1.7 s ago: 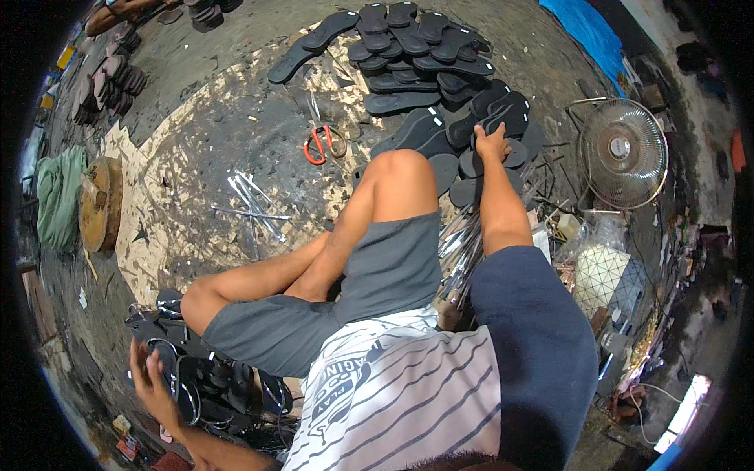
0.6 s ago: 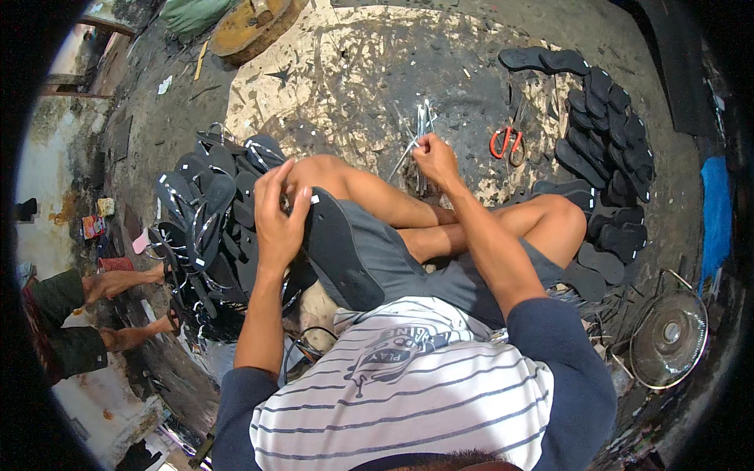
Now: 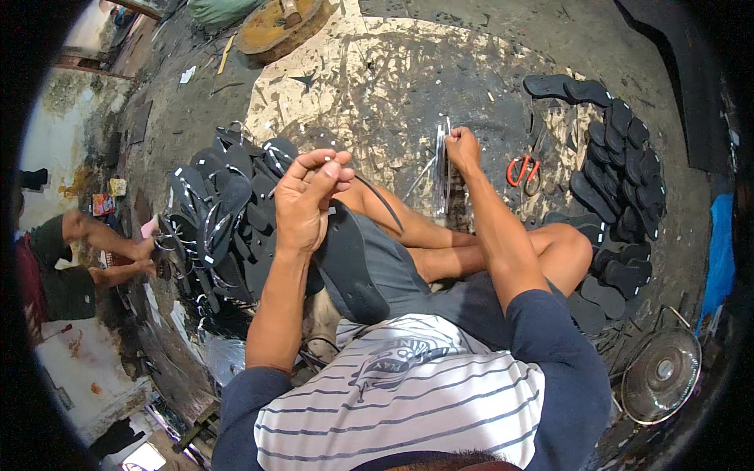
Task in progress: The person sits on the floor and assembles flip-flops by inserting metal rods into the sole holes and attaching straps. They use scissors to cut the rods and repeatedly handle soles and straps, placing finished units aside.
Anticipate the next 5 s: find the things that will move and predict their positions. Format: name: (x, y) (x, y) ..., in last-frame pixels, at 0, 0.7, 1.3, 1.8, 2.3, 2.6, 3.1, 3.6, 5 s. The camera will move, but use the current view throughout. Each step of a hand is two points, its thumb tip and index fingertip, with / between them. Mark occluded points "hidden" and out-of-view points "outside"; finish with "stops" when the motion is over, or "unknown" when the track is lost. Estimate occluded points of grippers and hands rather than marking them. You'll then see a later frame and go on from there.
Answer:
black flip-flop sole: (351, 265) (351, 265) (346, 268) (395, 206) (401, 173) (415, 165) (426, 158) (433, 171) (445, 163)
shiny silver strap: (368, 188) (428, 171) (521, 338) (442, 217) (430, 215) (433, 183) (440, 179) (447, 175) (440, 229)
left hand: (333, 165)/(334, 151) (419, 176)/(421, 143) (336, 241)/(319, 201) (383, 202)/(380, 178) (410, 206)/(409, 173) (417, 200)/(419, 145) (426, 190)/(436, 134) (425, 178)/(430, 145) (364, 123)/(383, 114)
right hand: (449, 135)/(455, 131) (448, 192)/(448, 174) outside/(532, 468) (450, 248)/(454, 233) (430, 222)/(449, 214) (441, 192)/(452, 186) (447, 180)/(459, 171) (457, 188)/(461, 173) (472, 183)/(455, 172)

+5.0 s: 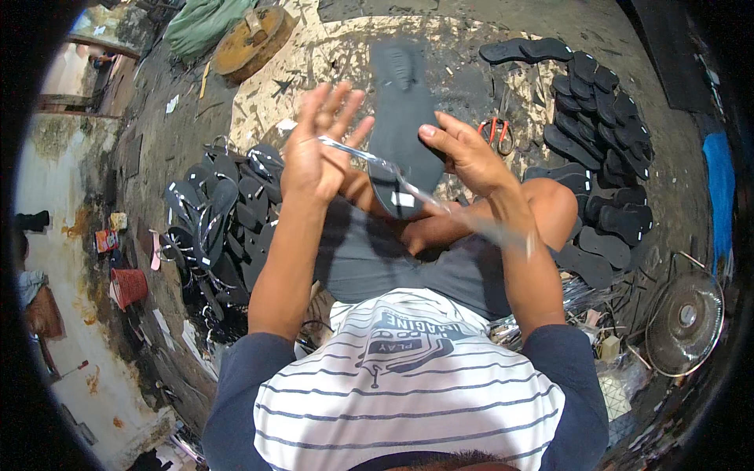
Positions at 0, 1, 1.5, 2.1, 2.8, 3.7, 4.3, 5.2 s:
black flip-flop sole: (404, 127) (378, 123) (385, 119) (395, 132) (190, 202) hidden hidden hidden
shiny silver strap: (403, 183) (398, 193) (393, 185) (400, 147) hidden hidden hidden hidden
black flip-flop sole: hidden hidden hidden hidden (611, 173) (330, 231) (347, 251) (347, 251)
shiny silver strap: hidden hidden hidden hidden hidden (413, 153) (380, 171) (379, 132)
left hand: (314, 95)/(334, 89) (394, 132)/(395, 123) (397, 136)/(389, 115) (389, 149)/(393, 128) (184, 201)/(178, 181) (313, 212)/(298, 185) (348, 118)/(350, 106) (374, 140)/(377, 118)
right hand: (422, 130)/(409, 129) (413, 119)/(419, 114) (409, 124)/(417, 116) (399, 146)/(411, 141) (598, 174)/(617, 166) (412, 142)/(422, 138) (373, 150)/(373, 137) (390, 151)/(388, 135)

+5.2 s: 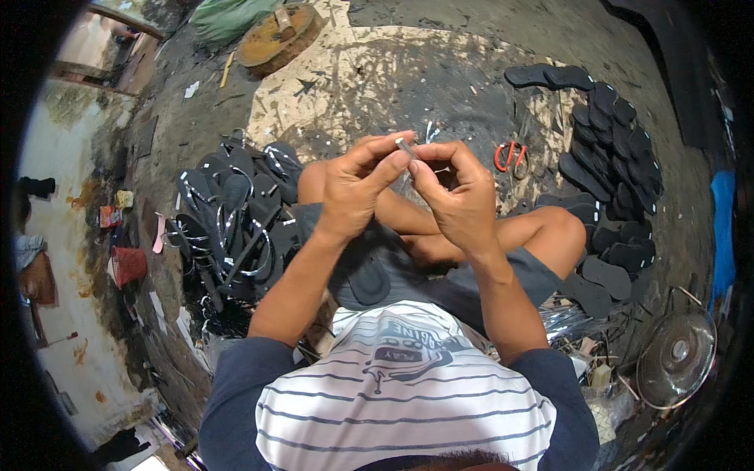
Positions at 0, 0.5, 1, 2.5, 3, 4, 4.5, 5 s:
black flip-flop sole: (363, 268) (359, 248) (389, 172) (418, 145) (433, 138) (422, 161) (410, 148) (406, 137)
shiny silver strap: (406, 150) (502, 241) (399, 163) hidden (464, 85) (428, 224) (434, 207) (417, 207)
left hand: (400, 157)/(404, 134) (354, 224)/(348, 194) (389, 167)/(387, 149) (419, 167)/(420, 119) (402, 142)/(403, 130) (390, 113)/(410, 116) (404, 126)/(407, 116) (419, 147)/(417, 134)
right hand: (415, 170)/(415, 154) (507, 434)/(521, 418) (413, 178)/(420, 167) (431, 148)/(435, 141) (452, 155)/(423, 165) (436, 157)/(419, 151) (466, 123)/(475, 115) (439, 140)/(446, 132)

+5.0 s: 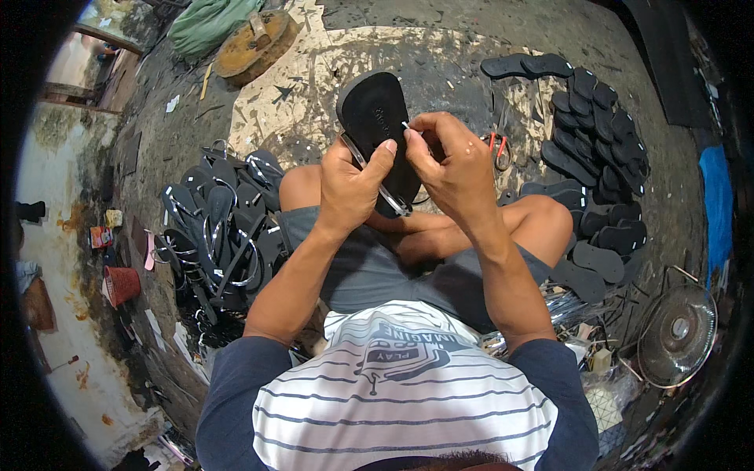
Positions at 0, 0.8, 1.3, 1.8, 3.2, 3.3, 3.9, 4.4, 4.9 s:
black flip-flop sole: (379, 135) (380, 137) (378, 144) (400, 160) hidden hidden hidden hidden hidden
shiny silver strap: (396, 205) (393, 198) (386, 203) (409, 137) hidden hidden hidden hidden hidden
black flip-flop sole: hidden hidden hidden hidden (618, 190) (560, 158) (334, 242) (337, 265) (337, 265)
shiny silver strap: hidden hidden hidden hidden hidden hidden (420, 168) (394, 165) (370, 145)
left hand: (393, 145)/(392, 132) (391, 151)/(387, 136) (389, 156)/(385, 140) (397, 162)/(402, 139) (297, 143)/(300, 124) (372, 130)/(381, 119) (292, 196)/(275, 168) (376, 150)/(380, 129) (373, 158)/(376, 130)
right hand: (413, 136)/(420, 128) (409, 136)/(417, 130) (406, 136)/(414, 130) (414, 146)/(417, 147) (626, 199)/(632, 189) (557, 177)/(564, 154) (414, 146)/(426, 143) (402, 164)/(400, 149) (382, 176)/(381, 158)

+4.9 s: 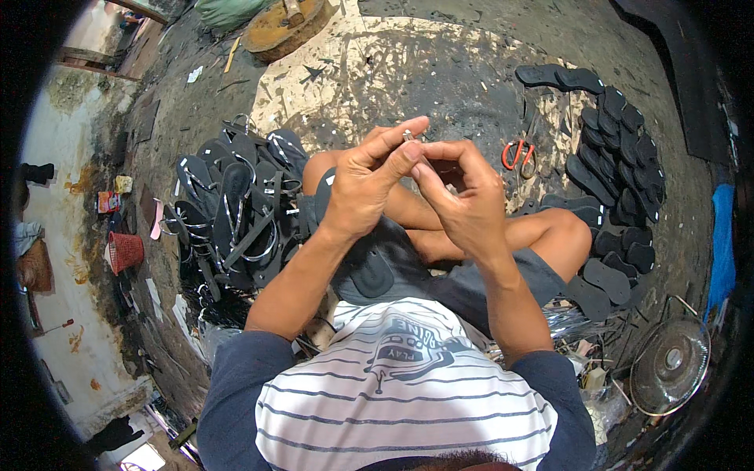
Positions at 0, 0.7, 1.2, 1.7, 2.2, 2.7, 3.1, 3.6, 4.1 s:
black flip-flop sole: (363, 261) (371, 227) (407, 165) (422, 148) (426, 140) (434, 143) (410, 122) (453, 151) (434, 163)
shiny silver strap: (412, 138) (510, 270) (414, 159) (428, 150) (433, 123) (436, 101) (438, 85) (449, 125) (436, 234)
left hand: (415, 151)/(419, 123) (349, 197)/(349, 179) (401, 161)/(399, 139) (418, 171)/(417, 138) (423, 154)/(422, 107) (433, 163)/(438, 110) (383, 115)/(388, 105) (434, 178)/(442, 159) (390, 101)/(412, 105)
right hand: (422, 171)/(423, 152) (512, 440)/(527, 433) (430, 172)/(435, 159) (431, 160)/(444, 155) (435, 141)/(444, 136) (441, 149)/(449, 142) (452, 163)/(432, 173) (465, 148)/(446, 149) (446, 168)/(429, 163)

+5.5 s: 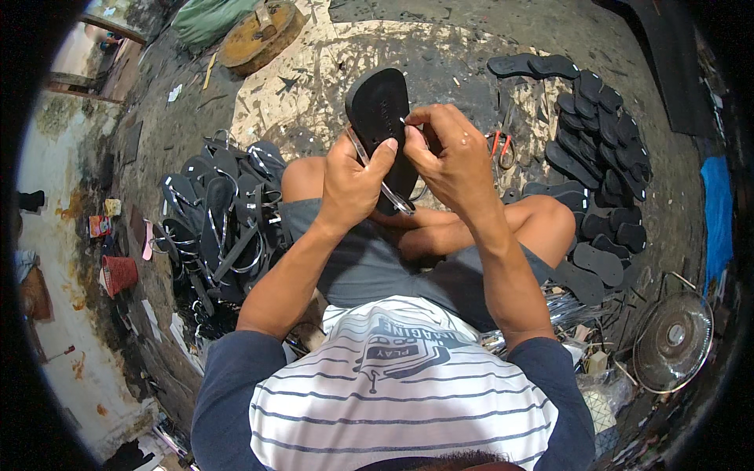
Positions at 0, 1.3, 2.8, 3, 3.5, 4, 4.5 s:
black flip-flop sole: (384, 132) (402, 133) (356, 122) (360, 111) (347, 139) (171, 229) hidden
shiny silver strap: (395, 198) (400, 184) (376, 128) (374, 123) (373, 146) hidden hidden
left hand: (395, 144)/(394, 130) (410, 178)/(380, 95) (351, 117)/(347, 95) (340, 107)/(341, 88) (310, 158)/(302, 143) (183, 236)/(169, 232) (314, 149)/(315, 142)
right hand: (415, 131)/(420, 121) (400, 148)/(401, 151) (415, 136)/(415, 112) (400, 172)/(392, 154) (416, 190)/(409, 181) (429, 165)/(421, 146) (583, 298)/(584, 296)

